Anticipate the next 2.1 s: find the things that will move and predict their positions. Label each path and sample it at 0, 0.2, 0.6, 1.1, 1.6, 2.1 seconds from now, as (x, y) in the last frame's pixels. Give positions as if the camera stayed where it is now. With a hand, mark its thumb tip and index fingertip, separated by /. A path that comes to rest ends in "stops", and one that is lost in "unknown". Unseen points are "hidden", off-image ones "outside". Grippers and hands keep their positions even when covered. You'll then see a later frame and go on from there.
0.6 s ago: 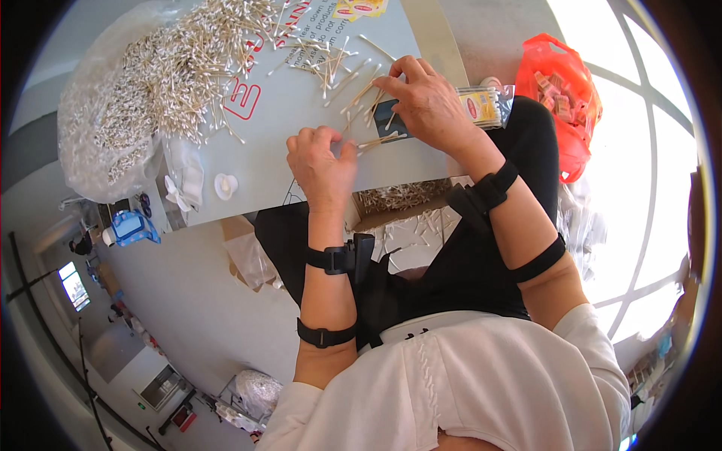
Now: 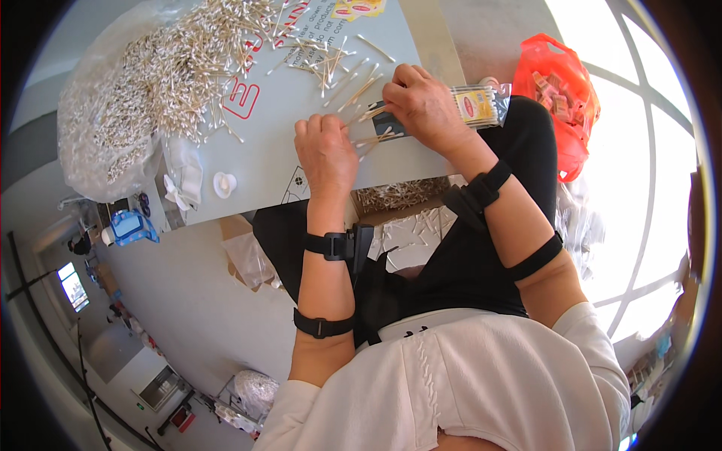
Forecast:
small bunch of cotton swabs: (367, 117) (370, 123) (379, 129) (388, 129) (380, 133) (387, 132)
left hand: (347, 132)/(346, 129) (344, 126)/(343, 125) (363, 136)/(357, 114) (388, 157)/(370, 120) (394, 153)/(363, 114) (393, 152)/(367, 116)
right hand: (389, 106)/(395, 101) (390, 116)/(395, 111) (400, 106)/(396, 98) (401, 113)/(397, 98) (399, 148)/(398, 138) (408, 129)/(407, 120)

